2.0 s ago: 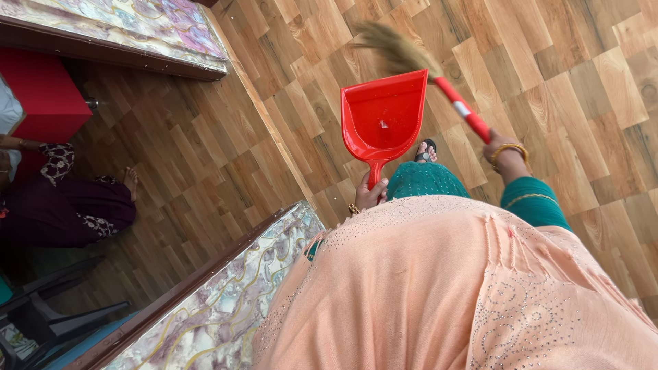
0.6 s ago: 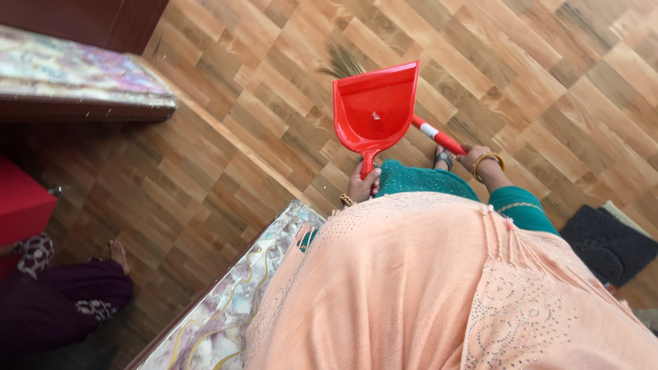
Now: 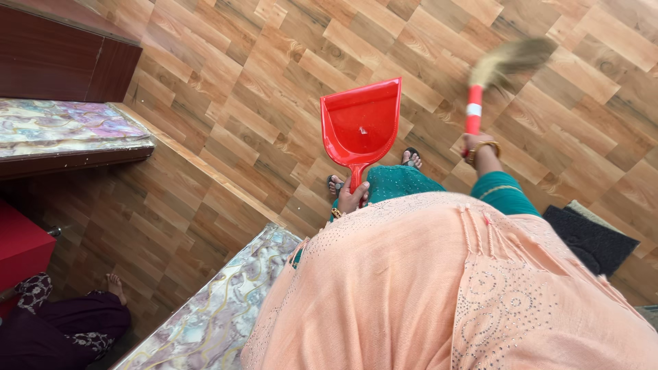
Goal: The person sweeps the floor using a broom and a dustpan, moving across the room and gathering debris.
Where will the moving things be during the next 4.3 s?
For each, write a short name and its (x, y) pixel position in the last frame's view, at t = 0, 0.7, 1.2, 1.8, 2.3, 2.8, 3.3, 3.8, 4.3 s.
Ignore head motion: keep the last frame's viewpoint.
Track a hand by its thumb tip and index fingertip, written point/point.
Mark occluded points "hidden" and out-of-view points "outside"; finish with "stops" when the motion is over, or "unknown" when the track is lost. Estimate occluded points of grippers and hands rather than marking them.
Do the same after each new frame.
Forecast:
red plastic dustpan: (361, 125) (377, 125) (393, 121) (367, 138) (342, 161) (341, 169) (337, 173) (342, 170) (346, 152)
grass broom with red handle: (477, 88) (567, 2) (592, 180) (497, 161) (422, 219) (426, 203) (409, 151) (405, 163) (499, 207)
left hand: (367, 184)/(365, 176) (384, 182)/(380, 178) (390, 179)/(387, 176) (355, 197)/(354, 188) (333, 219)/(334, 208) (335, 224)/(334, 221) (333, 229)/(334, 223) (336, 226)/(336, 219) (343, 210)/(343, 206)
right hand: (463, 133)/(467, 133) (569, 47)/(561, 54) (551, 175)/(552, 178) (466, 201)/(466, 206) (421, 251)/(423, 251) (419, 255)/(424, 244) (420, 234)/(429, 214) (408, 212)/(413, 203) (464, 221)/(469, 221)

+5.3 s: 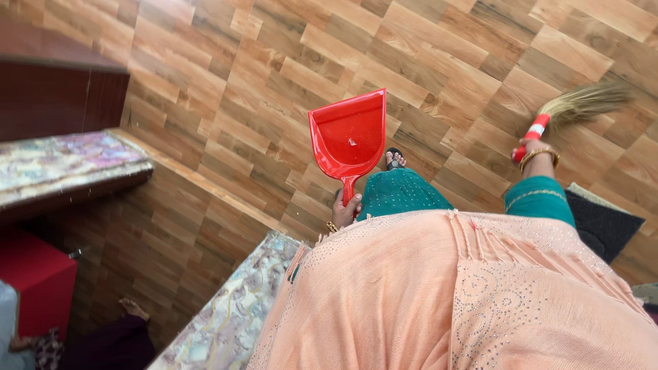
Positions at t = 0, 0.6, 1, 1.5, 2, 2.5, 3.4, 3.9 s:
red plastic dustpan: (350, 137) (335, 147) (322, 152) (265, 172) (232, 190) (229, 200) (221, 209) (220, 209)
grass broom with red handle: (547, 116) (436, 27) (516, 167) (353, 182) (322, 145) (261, 122) (231, 140) (250, 119)
left hand: (359, 195)/(357, 188) (352, 201)/(348, 193) (337, 206)/(336, 201) (284, 223)/(284, 218) (263, 231)/(263, 226) (266, 235)/(261, 228) (266, 224)/(266, 223) (265, 220)/(263, 219)
right hand: (518, 135)/(525, 141) (468, 87)/(467, 78) (477, 189)/(480, 191) (369, 208)/(375, 204) (361, 219)/(360, 194) (313, 178)/(313, 163) (297, 154)/(291, 140) (284, 122)/(290, 114)

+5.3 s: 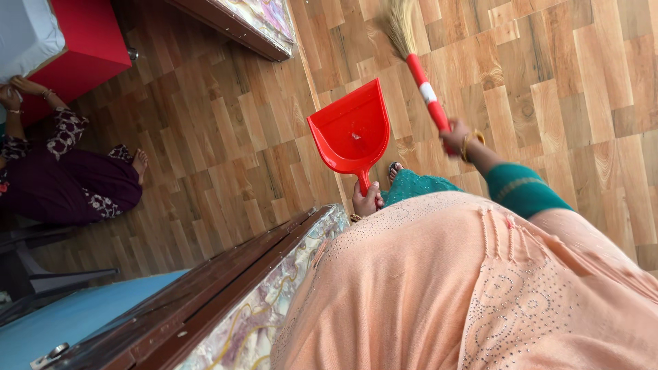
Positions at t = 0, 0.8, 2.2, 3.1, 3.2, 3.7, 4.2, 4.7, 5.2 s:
red plastic dustpan: (352, 131) (362, 108) (403, 47) (432, 31) (437, 36) (446, 44) (446, 47) (422, 73) (422, 92)
grass broom with red handle: (411, 57) (474, 70) outside outside outside outside (618, 47) (548, 83) (517, 136)
left hand: (376, 183)/(371, 177) (378, 165)/(374, 157) (416, 110)/(412, 109) (440, 94)/(434, 88) (443, 97)/(437, 94) (451, 101)/(449, 101) (444, 108)/(438, 104) (414, 134)/(412, 130) (416, 157)/(415, 147)
right hand: (439, 135)/(445, 124) (459, 158)/(463, 159) (515, 53)/(517, 41) outside outside outside (539, 92)/(541, 96) (519, 145)/(525, 140) (478, 179)/(484, 174)

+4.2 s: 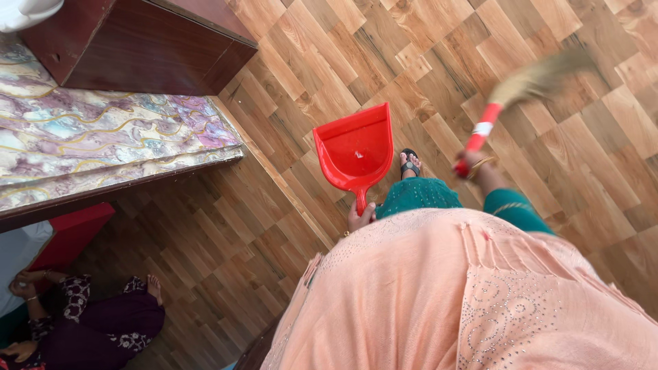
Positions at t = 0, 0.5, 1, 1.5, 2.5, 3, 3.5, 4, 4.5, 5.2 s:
red plastic dustpan: (355, 150) (342, 183) (348, 201) (372, 227) (445, 250) (443, 255) (432, 266) (431, 275) (416, 288) (411, 287)
grass broom with red handle: (498, 103) (452, 150) (447, 199) (511, 219) (646, 324) (589, 230) (640, 326) (522, 266) (538, 348) (511, 291)
left hand: (373, 203)/(368, 197) (357, 234)/(355, 228) (367, 253)/(363, 242) (388, 277)/(385, 270) (446, 303)/(441, 293) (445, 306)/(440, 299) (441, 315)/(436, 309) (435, 324)/(431, 319) (422, 334)/(419, 329) (420, 333)/(416, 318)
right hand: (450, 156)/(454, 157) (451, 208)/(457, 198) (431, 244)/(436, 235) (501, 263)/(506, 260) (605, 325)/(608, 328) (573, 288)/(580, 269) (588, 337)/(595, 338) (502, 329)/(507, 325) outside (510, 350)/(510, 338)

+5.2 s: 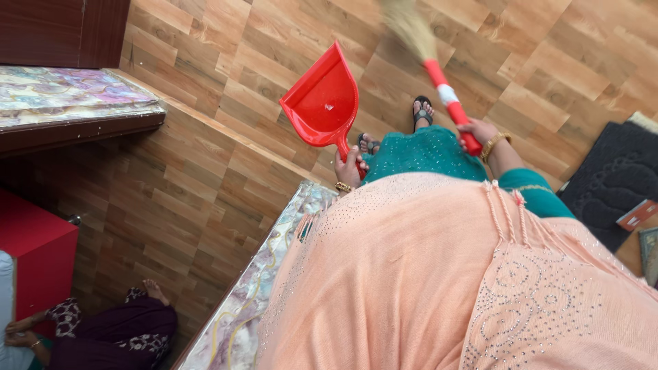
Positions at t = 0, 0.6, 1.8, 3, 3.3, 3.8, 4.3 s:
red plastic dustpan: (323, 102) (358, 77) (364, 88) (305, 100) (298, 102) (283, 110) (272, 105)
grass broom with red handle: (430, 62) (503, 45) outside (388, 26) (446, 78) (313, 59) (324, 76)
left hand: (354, 147)/(348, 139) (389, 123)/(382, 117) (400, 134)/(394, 133) (342, 139)/(341, 139) (334, 141)/(332, 139) (323, 144)/(321, 143) (318, 129)/(314, 126)
right hand: (455, 125)/(455, 117) (488, 102)/(493, 100) (521, 58)/(531, 59) (425, 92)/(427, 81) (435, 122)/(445, 120) (356, 97)/(357, 91) (368, 77)/(375, 80)

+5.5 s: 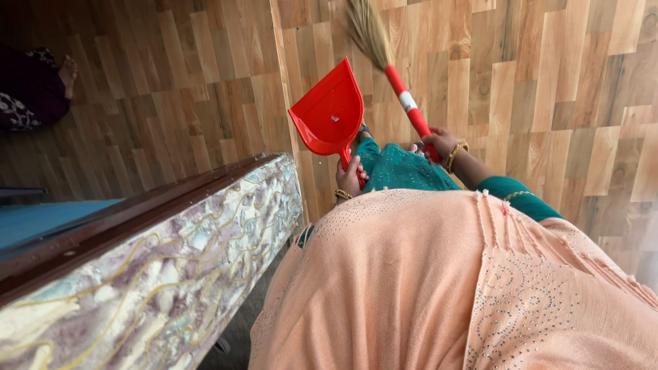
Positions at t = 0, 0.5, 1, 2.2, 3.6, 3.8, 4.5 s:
red plastic dustpan: (329, 113) (301, 68) (298, 52) (365, 14) (405, 89) (425, 102) (457, 129)
grass broom with red handle: (390, 68) outside outside outside (525, 147) (552, 226) (567, 178)
left hand: (356, 157)/(350, 151) (325, 118)/(321, 111) (325, 101)/(319, 96) (363, 73)/(363, 72) (384, 141)/(382, 136) (401, 152)/(399, 148) (425, 176)/(424, 168)
right hand: (424, 137)/(427, 125) (402, 73)/(407, 67) (411, 29)/(409, 37) outside (478, 188)/(484, 183) (503, 229)/(506, 232) (513, 222)/(521, 215)

